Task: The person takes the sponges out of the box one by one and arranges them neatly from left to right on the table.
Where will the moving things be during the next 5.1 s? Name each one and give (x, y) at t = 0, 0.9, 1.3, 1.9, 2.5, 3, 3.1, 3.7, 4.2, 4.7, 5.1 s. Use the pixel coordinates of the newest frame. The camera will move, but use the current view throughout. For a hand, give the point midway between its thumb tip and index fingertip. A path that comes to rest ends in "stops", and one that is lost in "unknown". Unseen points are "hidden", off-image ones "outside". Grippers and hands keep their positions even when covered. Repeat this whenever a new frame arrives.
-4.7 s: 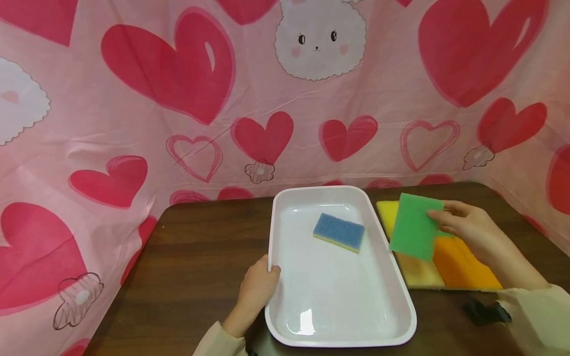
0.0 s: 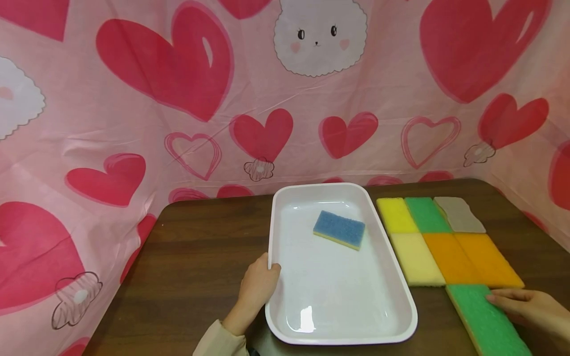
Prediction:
green rectangular sponge: (485, 320) (501, 319) stops

